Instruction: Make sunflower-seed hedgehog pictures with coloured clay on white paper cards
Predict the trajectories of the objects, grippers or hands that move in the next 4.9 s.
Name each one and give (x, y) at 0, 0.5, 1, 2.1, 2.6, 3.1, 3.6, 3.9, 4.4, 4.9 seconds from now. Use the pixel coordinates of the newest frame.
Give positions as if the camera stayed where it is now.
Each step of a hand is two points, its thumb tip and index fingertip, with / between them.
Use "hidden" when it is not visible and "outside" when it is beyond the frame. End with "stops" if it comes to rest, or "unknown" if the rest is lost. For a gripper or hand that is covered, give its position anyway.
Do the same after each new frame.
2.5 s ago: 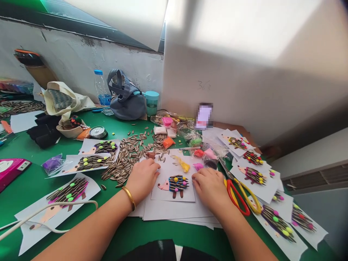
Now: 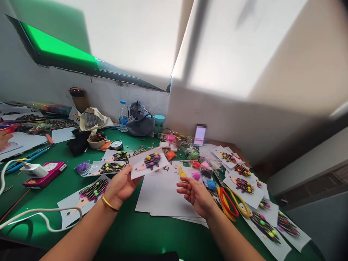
hedgehog card with blue clay body: (150, 162) (106, 152) (103, 159) stops
blank white paper sheet: (169, 194) (169, 194) (169, 194) (169, 194) (169, 194) (169, 194) (169, 194) (169, 194) (169, 194) (182, 190)
yellow clay in plastic wrap: (182, 173) (182, 173) (182, 173) (182, 173) (183, 172) (191, 168) (194, 168) stops
brown clay in plastic wrap: (156, 165) (156, 165) (156, 165) (156, 165) (157, 163) (156, 159) (155, 155) stops
left hand: (133, 166)/(137, 161) (93, 163)/(98, 153) (87, 155)/(81, 151) (174, 227)/(179, 201) (160, 173)/(161, 163) (169, 165)/(171, 161) (188, 183)/(190, 174) (174, 174)/(175, 167) (186, 232)/(192, 212) (178, 213)/(180, 217)
right hand: (188, 177)/(182, 178) (192, 182)/(187, 183) (192, 183)/(187, 183) (198, 177)/(193, 174) (181, 178)/(183, 171) (191, 171)/(189, 171) (195, 172)/(192, 171) (195, 172)/(192, 172) (197, 175)/(193, 165) (200, 189)/(195, 185)

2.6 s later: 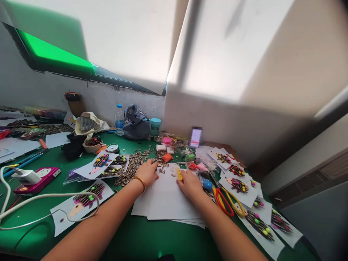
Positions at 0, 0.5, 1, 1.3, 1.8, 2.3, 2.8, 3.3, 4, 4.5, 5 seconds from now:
blank white paper sheet: (170, 196) (170, 196) (170, 196) (170, 196) (170, 196) (176, 191) (172, 192) (173, 194) (185, 184) (179, 215) (175, 197)
yellow clay in plastic wrap: (179, 175) (187, 170) (190, 170) stops
brown clay in plastic wrap: (154, 166) (153, 162) (152, 158) stops
left hand: (157, 176)/(158, 166) (166, 167)/(168, 163) (184, 185)/(187, 176) (171, 176)/(172, 169) (183, 235)/(189, 214) (175, 215)/(177, 219) (175, 209)/(179, 212) (169, 214)/(170, 218) (164, 174)/(165, 177) (151, 221)/(155, 228) (152, 218)/(155, 221)
right hand: (178, 180)/(180, 173) (188, 173)/(186, 173) (191, 174)/(189, 173) (191, 174)/(188, 174) (194, 177)/(190, 167) (197, 190)/(192, 187) (192, 218)/(184, 210) (194, 219)/(186, 215) (219, 188)/(211, 185) (204, 213)/(196, 209) (189, 173)/(185, 171)

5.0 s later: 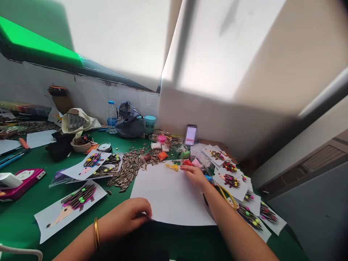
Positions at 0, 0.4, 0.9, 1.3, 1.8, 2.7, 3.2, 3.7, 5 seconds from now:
blank white paper sheet: (171, 196) (175, 189) (172, 205) (171, 188) (177, 179) (187, 175) (186, 174) (187, 180) (204, 241)
left hand: (147, 218)/(150, 221) (143, 191)/(145, 193) (142, 161)/(152, 160) (166, 179)/(169, 174) (168, 171)/(171, 168) (166, 171)/(165, 169) (166, 171)/(165, 170) (166, 171)/(166, 169) (174, 186)/(172, 178)
right hand: (184, 170)/(180, 169) (222, 208)/(196, 193) (199, 230)/(187, 220) (184, 199)/(183, 201) (188, 174)/(188, 174) (200, 171)/(197, 172) (199, 172)/(195, 174) (200, 172)/(197, 174) (200, 186)/(196, 184)

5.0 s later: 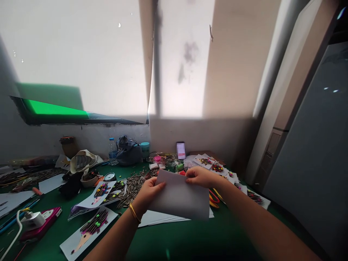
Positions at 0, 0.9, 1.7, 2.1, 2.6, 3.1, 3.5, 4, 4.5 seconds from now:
blank white paper sheet: (179, 195) (179, 193) (180, 179) (175, 187) (179, 188) (172, 194) (174, 195) (173, 191) (173, 195)
left hand: (167, 183)/(167, 182) (167, 179)/(167, 178) (155, 178)/(161, 168) (166, 185)/(165, 180) (157, 185)/(158, 179) (156, 177)/(158, 176) (152, 173)/(153, 176) (165, 190)/(166, 196) (160, 186)/(160, 184)
right hand: (187, 182)/(186, 183) (187, 181)/(186, 182) (188, 172)/(187, 175) (185, 180)/(183, 181) (188, 180)/(186, 182) (184, 187)/(182, 188) (184, 186)/(182, 188) (184, 188)/(181, 188) (184, 194)/(181, 194)

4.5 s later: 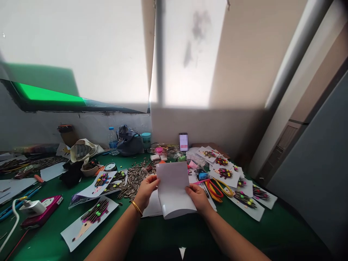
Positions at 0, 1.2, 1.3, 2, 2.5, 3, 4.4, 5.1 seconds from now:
blank white paper sheet: (175, 188) (181, 181) (181, 181) (177, 185) (177, 186) (178, 185) (175, 190) (171, 199)
left hand: (162, 179)/(161, 177) (169, 187)/(169, 190) (168, 187)/(169, 189) (165, 185)/(164, 188) (165, 185)/(165, 187) (165, 185)/(165, 187) (162, 184)/(165, 183) (152, 177)/(152, 176)
right hand: (186, 187)/(183, 187) (193, 182)/(188, 180) (193, 182)/(188, 181) (189, 185)/(185, 183) (189, 184)/(186, 182) (189, 184)/(187, 183) (187, 187)/(184, 187) (183, 192)/(179, 192)

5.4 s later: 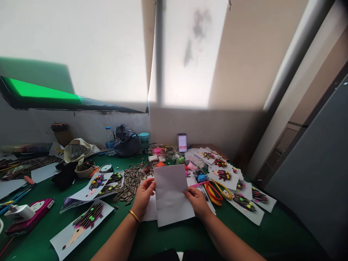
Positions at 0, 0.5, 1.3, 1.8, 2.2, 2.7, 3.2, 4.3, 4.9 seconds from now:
blank white paper sheet: (173, 194) (168, 185) (175, 193) (174, 193) (174, 197) (164, 197) (169, 200) (171, 171) (164, 178)
left hand: (156, 183)/(156, 181) (155, 181)/(156, 180) (161, 186)/(166, 187) (165, 186)/(167, 188) (165, 186)/(166, 190) (151, 180)/(153, 183) (152, 180)/(152, 182) (157, 176)/(157, 174) (163, 185)/(165, 183)
right hand: (185, 191)/(182, 191) (189, 187)/(189, 182) (189, 186)/(187, 189) (185, 187)/(183, 190) (187, 186)/(186, 190) (198, 179)/(195, 177) (185, 187)/(181, 188) (184, 183)/(182, 186) (184, 185)/(183, 184)

